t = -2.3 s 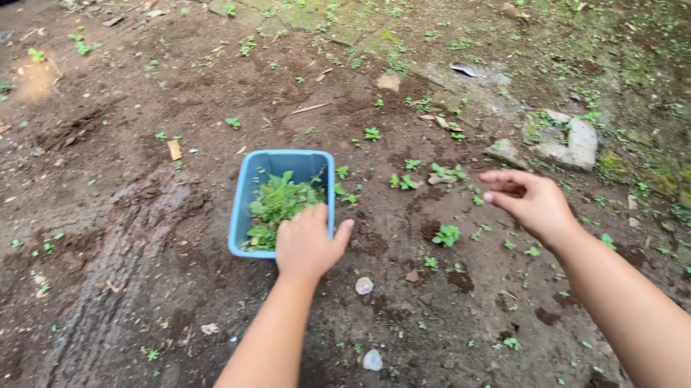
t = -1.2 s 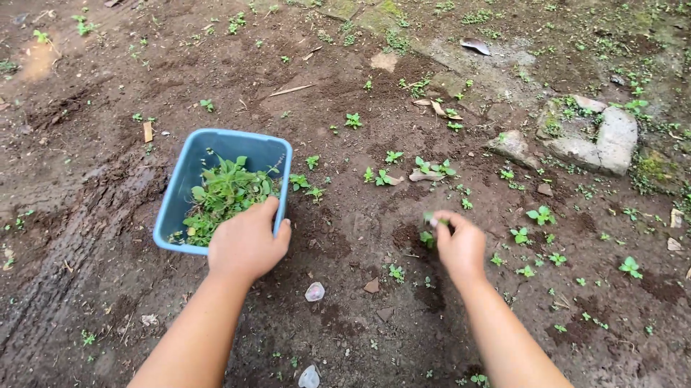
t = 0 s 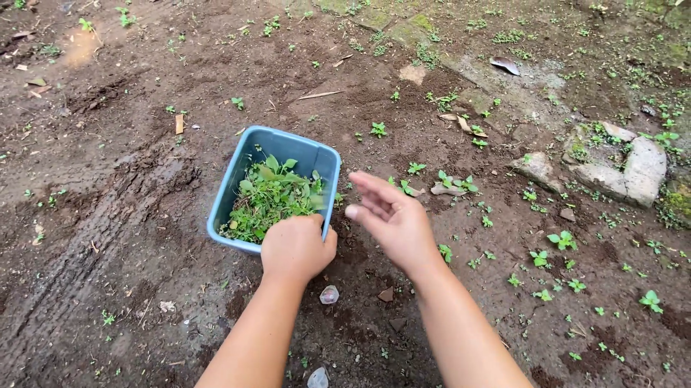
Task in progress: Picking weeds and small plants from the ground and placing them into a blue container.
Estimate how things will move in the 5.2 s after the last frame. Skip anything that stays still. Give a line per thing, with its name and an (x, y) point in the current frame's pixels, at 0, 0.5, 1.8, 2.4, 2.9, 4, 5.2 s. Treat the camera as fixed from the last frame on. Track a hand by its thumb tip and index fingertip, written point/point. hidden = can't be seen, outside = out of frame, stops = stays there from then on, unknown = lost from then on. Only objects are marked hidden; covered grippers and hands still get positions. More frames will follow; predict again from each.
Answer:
blue plastic container: (274, 190) (275, 190) (272, 188) (265, 190) (254, 184) (259, 186) (276, 177)
small green weed: (543, 294) (543, 294) (546, 294) (418, 187) hidden hidden hidden
left hand: (330, 230)/(317, 235) (330, 230)/(317, 235) (327, 224)/(314, 224) (321, 227)/(307, 229) (308, 220)/(295, 229) (306, 227)/(298, 227) (321, 210)/(314, 213)
right hand: (350, 211)/(352, 178) (447, 264)/(450, 255) (535, 289)/(546, 278) (426, 204)/(425, 189) (346, 227)/(346, 214) (297, 148)/(306, 122) (345, 183)/(346, 180)

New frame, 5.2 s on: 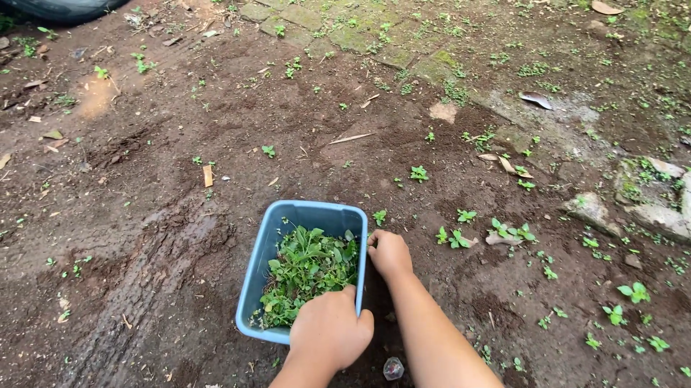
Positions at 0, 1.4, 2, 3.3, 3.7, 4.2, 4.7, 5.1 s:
blue plastic container: (303, 272) (306, 267) (305, 267) (440, 278) (469, 266) stops
small green weed: (442, 235) (442, 235) (456, 234) hidden hidden hidden hidden hidden
left hand: (360, 312)/(350, 311) (364, 309)/(352, 312) (364, 306)/(353, 310) (476, 356)/(473, 337) (512, 342)/(499, 328) (513, 338)/(499, 323) (516, 339)/(500, 338) (519, 340)/(500, 341)
right hand: (370, 250)/(371, 245) (441, 225)/(452, 209) (461, 235)/(458, 227) (618, 367)/(619, 347) (560, 342)/(573, 323) (600, 283)/(603, 267) (620, 334)/(639, 321) (620, 331)/(623, 330)

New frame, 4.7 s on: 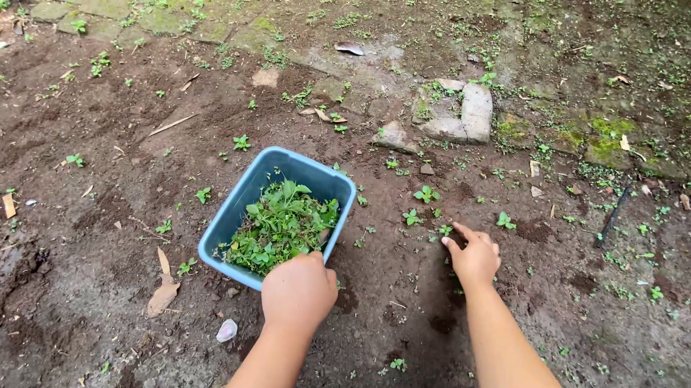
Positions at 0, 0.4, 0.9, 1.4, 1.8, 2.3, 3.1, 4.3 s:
right hand: (445, 241)/(457, 226) (448, 239)/(451, 237) (355, 197)/(348, 183) (380, 238)/(382, 230) (374, 184)/(378, 182) (369, 249)/(373, 236) (377, 202)/(373, 207) (355, 217)/(353, 209)

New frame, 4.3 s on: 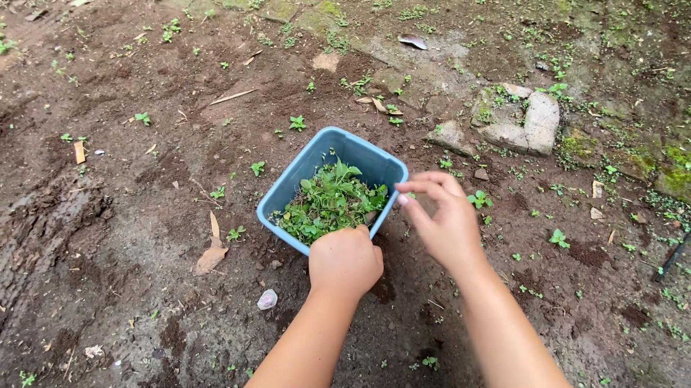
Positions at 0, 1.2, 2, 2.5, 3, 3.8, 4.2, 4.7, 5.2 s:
blue plastic container: (333, 193) (324, 194) (323, 194) (329, 189) (337, 187) (330, 184) (329, 182) (330, 182) (337, 178)
leafy green weed: (454, 215) (454, 215) (454, 215) (454, 215) (462, 193) hidden hidden hidden hidden
broad-leaved green weed: (479, 199) (479, 199) (479, 199) (479, 199) (479, 199) (479, 199) (478, 173) hidden hidden
left hand: (371, 248)/(359, 249) (364, 249)/(350, 250) (364, 251)/(350, 253) (373, 247)/(357, 247) (376, 244)/(363, 245) (370, 241)/(357, 238) (370, 239)/(357, 240) (370, 238)/(356, 238) (375, 235)/(362, 235)
right hand: (401, 201)/(400, 193) (429, 362)/(422, 354) (419, 238)/(422, 229) (452, 214)/(464, 202) (463, 195)/(468, 194) (477, 201)/(495, 181) (476, 185)/(478, 183) (430, 147)/(435, 136) (410, 184)/(412, 185)

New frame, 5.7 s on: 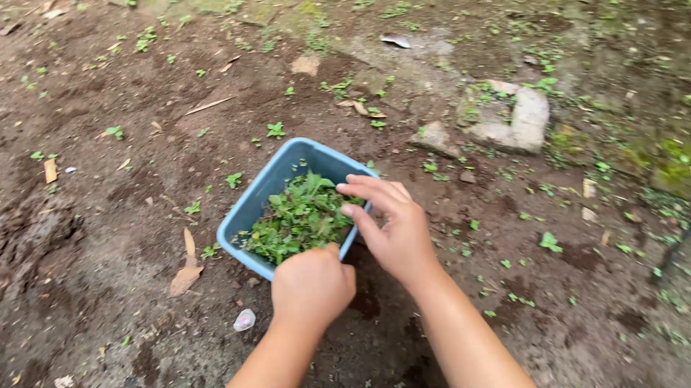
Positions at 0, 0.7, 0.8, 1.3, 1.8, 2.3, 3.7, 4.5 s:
blue plastic container: (299, 209) (288, 211) (290, 210) (289, 208) (287, 209) (285, 214) (284, 216) (283, 220)
left hand: (343, 265)/(331, 269) (332, 265)/(316, 270) (332, 265)/(315, 267) (331, 261)/(316, 264) (333, 265)/(318, 268) (331, 266)/(317, 271) (334, 271)/(316, 275) (329, 275)/(316, 278)
right hand: (347, 209)/(344, 189) (541, 251)/(563, 236) (546, 254)/(560, 243) (476, 229)/(487, 214) (465, 218)/(467, 214) (361, 220)/(357, 189) (462, 263)/(465, 256) (341, 228)/(349, 224)

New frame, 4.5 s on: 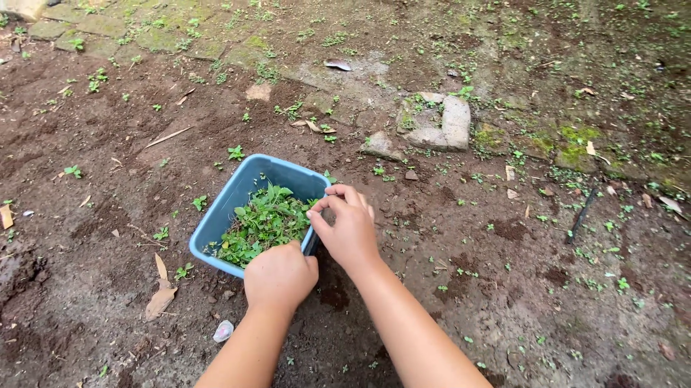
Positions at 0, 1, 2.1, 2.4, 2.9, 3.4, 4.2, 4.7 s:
blue plastic container: (261, 217) (225, 230) (185, 240) (199, 227) (186, 220) (180, 223) (171, 236) (173, 233)
green weed sprig: (200, 203) (200, 203) (200, 203) (200, 203) (172, 189) (131, 169) hidden hidden
left hand: (306, 259)/(295, 265) (226, 307)/(225, 278) (144, 266)/(143, 240) (175, 221)/(177, 196) (180, 205)/(186, 204) (107, 174)/(101, 168) (154, 279)/(152, 258) (79, 222)/(81, 219)
right hand: (312, 216)/(319, 212) (277, 225)/(286, 211) (204, 245)/(234, 187) (219, 230)/(245, 179) (202, 217)/(229, 168) (196, 220)/(226, 169) (187, 237)/(219, 180) (189, 237)/(225, 180)

